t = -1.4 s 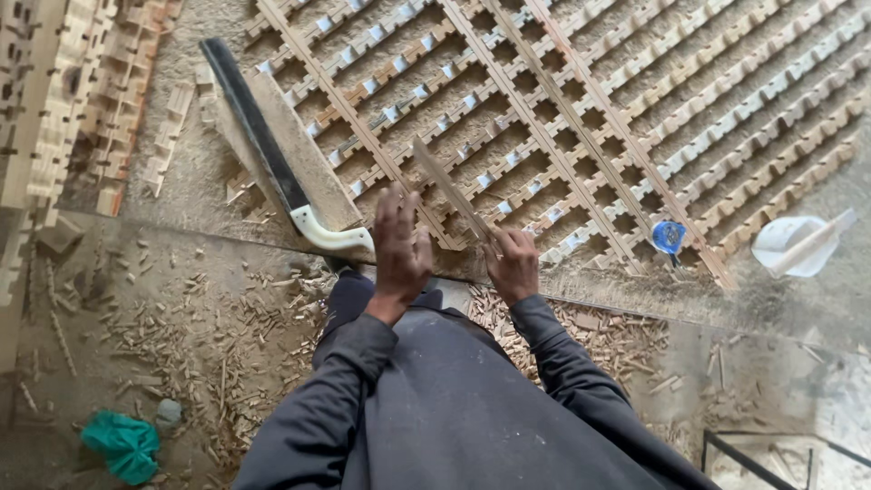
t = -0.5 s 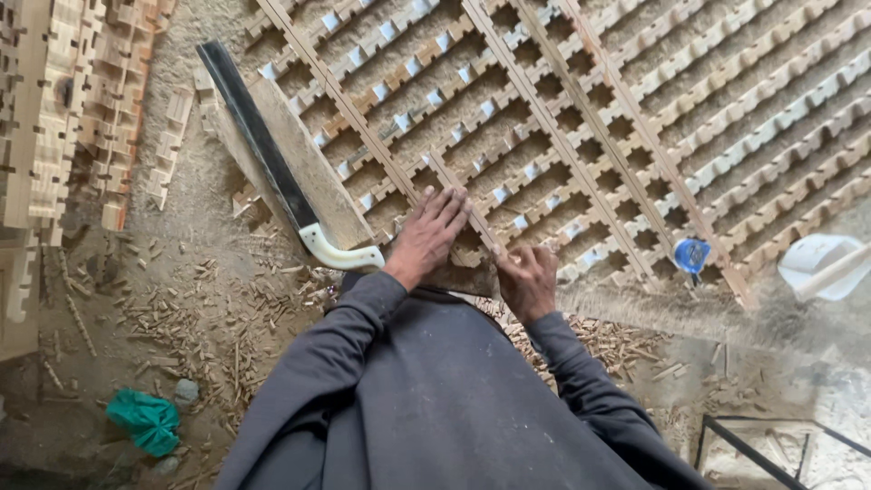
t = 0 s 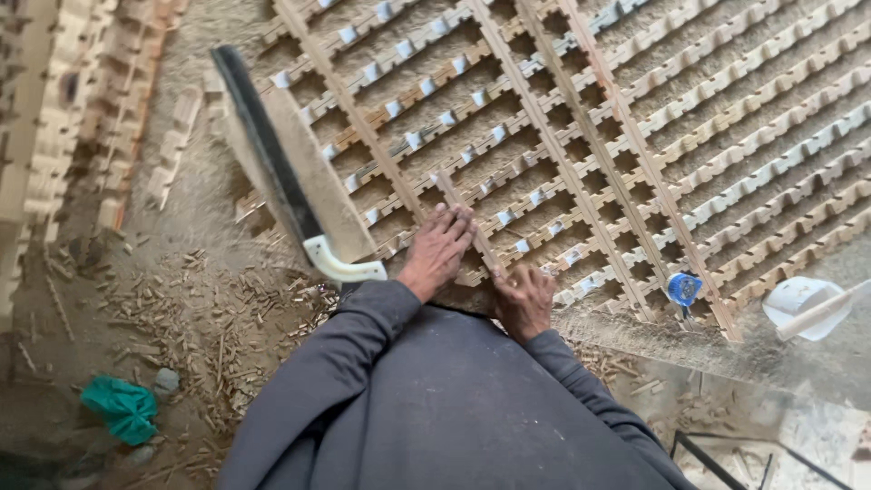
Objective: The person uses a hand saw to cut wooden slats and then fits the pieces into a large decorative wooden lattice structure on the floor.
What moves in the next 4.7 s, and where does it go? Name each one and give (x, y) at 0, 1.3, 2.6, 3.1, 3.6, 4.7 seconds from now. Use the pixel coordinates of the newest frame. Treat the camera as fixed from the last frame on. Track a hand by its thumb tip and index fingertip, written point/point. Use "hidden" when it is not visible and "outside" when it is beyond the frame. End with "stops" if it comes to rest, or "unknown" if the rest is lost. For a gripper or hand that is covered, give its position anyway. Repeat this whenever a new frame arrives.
hand saw with black blade and white handle: (279, 170) (223, 201) (219, 228) (201, 230) (192, 248) (214, 247)
thick rectangular wooden block: (308, 174) (283, 193) (491, 223) (462, 252) (312, 195) (312, 194)
left hand: (459, 248)/(476, 229) (263, 266)/(238, 244) (281, 300)/(263, 286) (273, 306)/(252, 293) (271, 318)/(248, 308) (290, 321)/(266, 310)
right hand: (501, 290)/(497, 275) (275, 230)/(287, 153) (515, 263)/(514, 222) (467, 283)/(491, 219) (345, 220)/(353, 202) (517, 233)/(520, 231)

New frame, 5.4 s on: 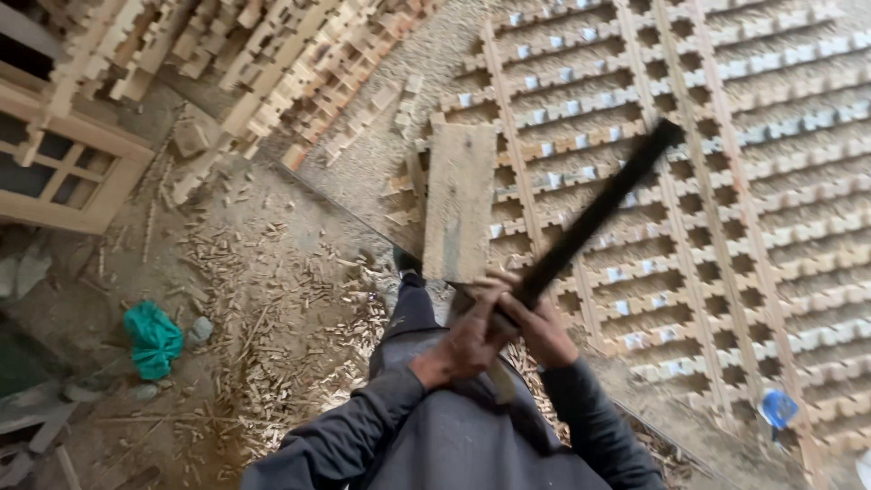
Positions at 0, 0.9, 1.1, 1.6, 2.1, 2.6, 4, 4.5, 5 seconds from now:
hand saw with black blade and white handle: (572, 242) (572, 298) (604, 280) (578, 383) (490, 315) (463, 215) (451, 285) (453, 303) (451, 308)
short notched wooden piece: (359, 121) (406, 147) (440, 217) (443, 228) (448, 237) (451, 236) (453, 240) stops
left hand: (518, 329)/(514, 286) (394, 149)/(392, 140) (441, 219)/(451, 213) (437, 233)/(452, 230) (436, 201)/(416, 171) (434, 209)/(430, 175) (434, 203)/(426, 173) (433, 202)/(432, 172) (437, 201)/(435, 168)
right hand: (491, 292)/(477, 281) (498, 346)/(508, 366) (520, 348)/(544, 347) (530, 454)/(540, 451) (462, 395)/(458, 373) (447, 290)/(454, 263) (445, 371)/(449, 345) (448, 385)/(451, 356) (449, 394)/(454, 364)

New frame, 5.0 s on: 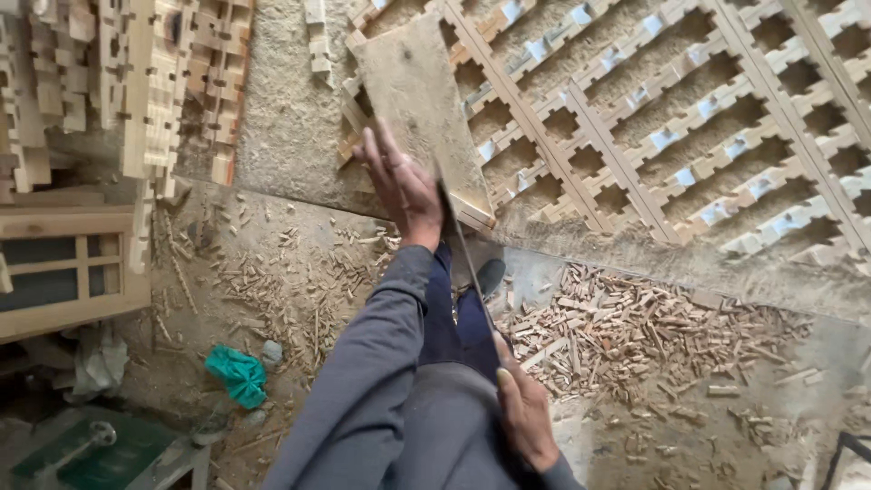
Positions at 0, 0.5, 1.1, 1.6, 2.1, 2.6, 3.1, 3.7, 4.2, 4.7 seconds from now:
hand saw with black blade and white handle: (470, 272) (467, 263) (455, 241) (438, 178) (481, 291) (468, 282) (457, 183) (436, 167) (489, 310) (490, 227)
short notched wooden piece: (444, 199) (442, 198) (440, 197) (440, 194) (445, 189) (445, 190) (443, 187) (442, 189) (446, 195) (474, 197)
left hand: (399, 155)/(377, 116) (400, 159)/(377, 119) (392, 162)/(375, 125) (392, 160)/(377, 118) (405, 151)/(379, 114) (398, 151)/(377, 113) (395, 152)/(375, 113) (392, 148)/(371, 114) (404, 156)/(380, 115) (439, 155)/(404, 118)
right hand: (503, 371)/(496, 335) (499, 359)/(490, 327) (480, 325)/(476, 293) (472, 272)/(465, 241) (510, 389)/(504, 356) (488, 376)/(488, 342) (480, 313)/(481, 275) (466, 264)/(463, 231) (523, 415)/(519, 378) (512, 343)/(510, 310)

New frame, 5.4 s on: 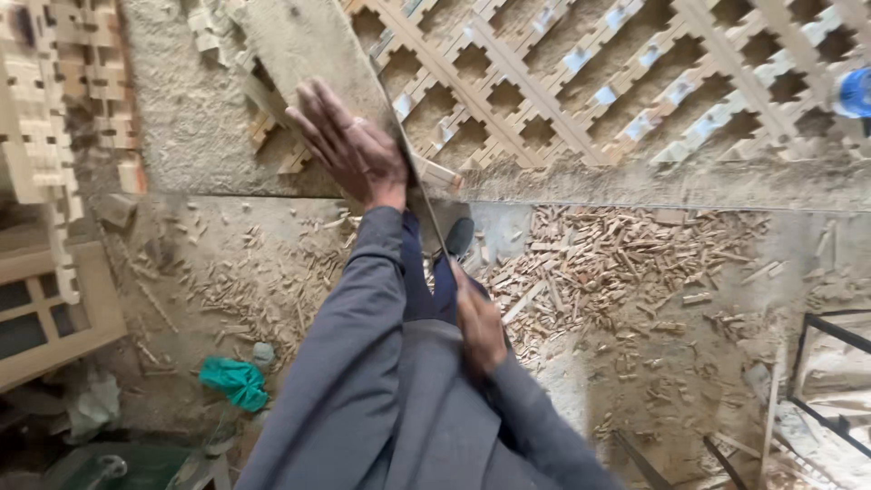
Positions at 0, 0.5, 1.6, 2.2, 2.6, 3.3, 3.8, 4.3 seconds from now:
hand saw with black blade and white handle: (418, 184) (407, 146) (308, 79) (292, 84) stops
short notched wooden piece: (408, 161) (404, 152) (301, 247) (251, 277) (297, 246) (383, 292) (365, 291) (355, 288)
left hand: (351, 117)/(313, 85) (357, 111)/(323, 76) (288, 221)/(222, 167) (240, 170)/(329, 158) (305, 168)/(356, 148) (349, 246)/(384, 212) (331, 241)/(370, 205) (322, 238)/(362, 202)
right hand: (461, 290)/(456, 263) (448, 244)/(443, 210) (349, 175)/(333, 140) (247, 268)/(218, 254) (285, 244)/(254, 227) outside outside (501, 63)/(463, 22)

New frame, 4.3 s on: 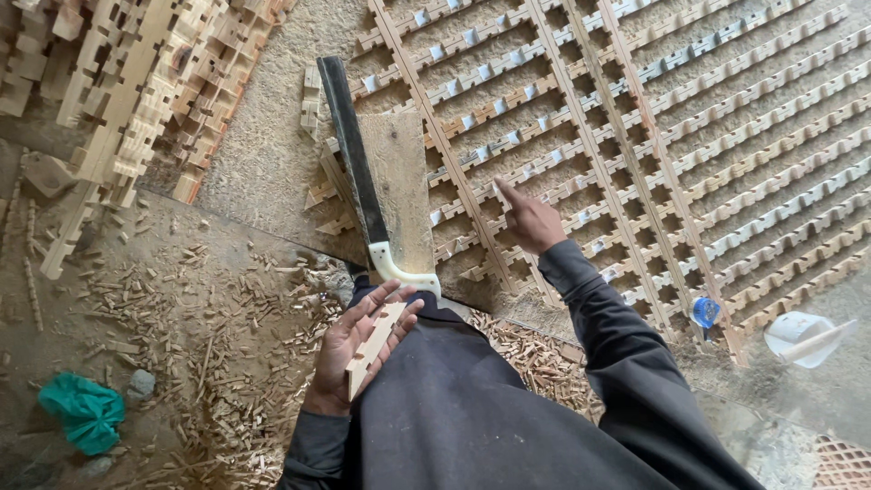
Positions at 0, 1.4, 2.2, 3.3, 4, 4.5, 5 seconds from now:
hand saw with black blade and white handle: (358, 174) (358, 174) (358, 174) (360, 176) (352, 180) (337, 183) (336, 193)
thick rectangular wooden block: (396, 191) (396, 191) (396, 191) (396, 191) (398, 201) (524, 166) (517, 194)
short notched wooden piece: (374, 347) (512, 145) (483, 145) (478, 144) (481, 152) stops
left hand: (368, 301)/(397, 281) (361, 258)/(425, 249) (355, 261)/(417, 252) (395, 245)/(349, 224) (383, 258)/(353, 241) (367, 269)/(345, 256) (368, 274)/(343, 264)
right hand: (510, 217)/(493, 182) (499, 162)/(515, 148) (488, 170)/(493, 152) (472, 167)/(474, 150) (380, 213)/(419, 180) (527, 187)/(544, 134) (519, 203)/(522, 150)

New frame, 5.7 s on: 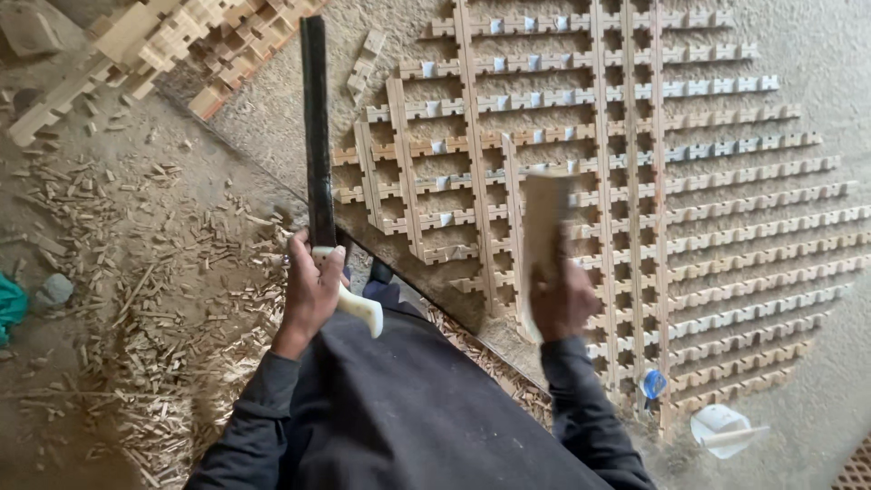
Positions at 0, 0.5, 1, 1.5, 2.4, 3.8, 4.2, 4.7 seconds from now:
hand saw with black blade and white handle: (318, 163) (307, 162) (317, 180) (469, 148) (453, 230) (503, 292) (478, 260) (472, 272)
thick rectangular wooden block: (547, 252) (540, 262) (411, 175) (399, 162) stops
long reddish notched slat: (256, 57) (256, 57) (256, 57) (256, 57) (256, 57) outside stops
left hand: (340, 249)/(316, 235) (333, 244)/(313, 231) (334, 258)/(311, 240) (390, 242)/(397, 207) (274, 93)/(272, 104) (264, 56)/(264, 76) (246, 20)/outside outside
right hand: (524, 261)/(541, 264) (540, 274)/(557, 230) (427, 167)/(457, 131) (368, 246)/(376, 203) (389, 301)/(397, 297) (410, 343)/(417, 337) (394, 315)/(401, 311) (391, 324)/(401, 319)

